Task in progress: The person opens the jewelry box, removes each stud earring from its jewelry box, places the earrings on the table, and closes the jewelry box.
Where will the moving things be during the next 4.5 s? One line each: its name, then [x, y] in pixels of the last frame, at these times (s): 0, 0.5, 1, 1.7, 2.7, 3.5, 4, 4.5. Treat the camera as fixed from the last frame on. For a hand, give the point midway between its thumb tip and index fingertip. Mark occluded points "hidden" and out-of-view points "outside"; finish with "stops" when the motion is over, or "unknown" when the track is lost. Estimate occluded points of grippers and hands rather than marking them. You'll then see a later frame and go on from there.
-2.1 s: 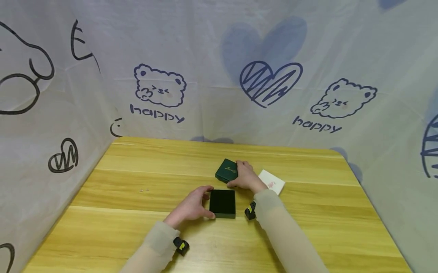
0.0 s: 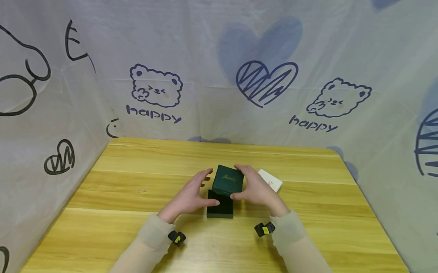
green jewelry box lid with gold lettering: [228, 180] [225, 187] [222, 194] [221, 198] [221, 199] stops
left hand: [215, 182] [215, 184] [212, 190] [211, 195] [210, 196] stops
right hand: [230, 177] [228, 184] [225, 190] [224, 194] [222, 196] [222, 198] stops

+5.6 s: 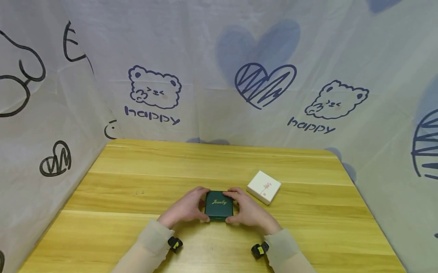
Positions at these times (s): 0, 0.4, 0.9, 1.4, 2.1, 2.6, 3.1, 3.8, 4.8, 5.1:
green jewelry box lid with gold lettering: [219, 204] [215, 203] [197, 203] [179, 199] [165, 196] stops
green jewelry box base: [218, 220] [215, 219] [196, 219] [177, 215] [163, 213] [160, 212] hidden hidden hidden hidden
left hand: [210, 200] [206, 200] [189, 198] [171, 196] [158, 193] [157, 193] [166, 189] [207, 191] [230, 193] [235, 192]
right hand: [222, 202] [219, 201] [202, 200] [184, 197] [171, 194] [168, 194] [185, 191] [234, 182] [262, 183] [262, 184]

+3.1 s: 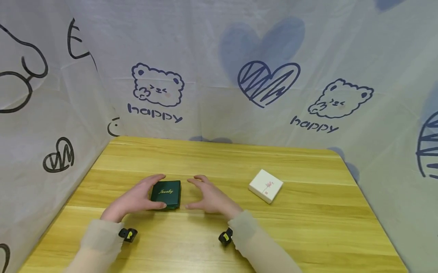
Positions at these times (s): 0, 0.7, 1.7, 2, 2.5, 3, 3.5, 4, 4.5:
white jewelry box lid with pink flower: [266, 185] [266, 185] [263, 184] [263, 184] [258, 187] [250, 190] [237, 194] [226, 197] [220, 199]
white jewelry box base with black insert: hidden hidden hidden hidden [253, 199] [245, 203] [234, 208] [224, 212] [219, 214]
left hand: [168, 187] [209, 189] [232, 191] [237, 190] [241, 189] [237, 188] [228, 189] [218, 191] [212, 195]
right hand: [187, 189] [236, 181] [264, 182] [264, 183] [259, 185] [250, 188] [238, 192] [227, 195] [221, 198]

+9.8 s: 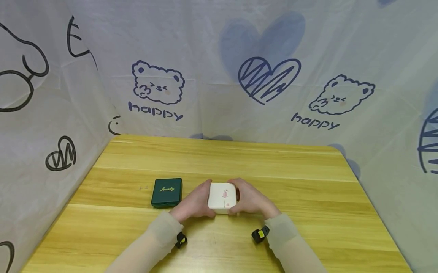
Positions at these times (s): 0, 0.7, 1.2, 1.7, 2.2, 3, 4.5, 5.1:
white jewelry box lid with pink flower: [222, 196] [223, 195] [234, 191] [249, 185] [263, 182] [269, 175] [269, 170] [269, 170]
white jewelry box base with black insert: [222, 212] [221, 211] [221, 204] stops
right hand: [225, 193] [226, 192] [237, 189] [252, 184] [264, 181] [269, 174] [251, 173] [227, 186]

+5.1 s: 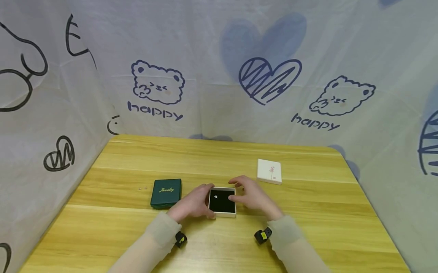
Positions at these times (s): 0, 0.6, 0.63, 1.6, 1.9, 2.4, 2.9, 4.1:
silver star stud earring: [216, 196] [216, 196] [216, 196] [216, 197] [216, 197] [217, 198] [227, 197] [287, 200]
right hand: [227, 186] [217, 192] [217, 193] [215, 193] [215, 194] [216, 195] [225, 193] [282, 195]

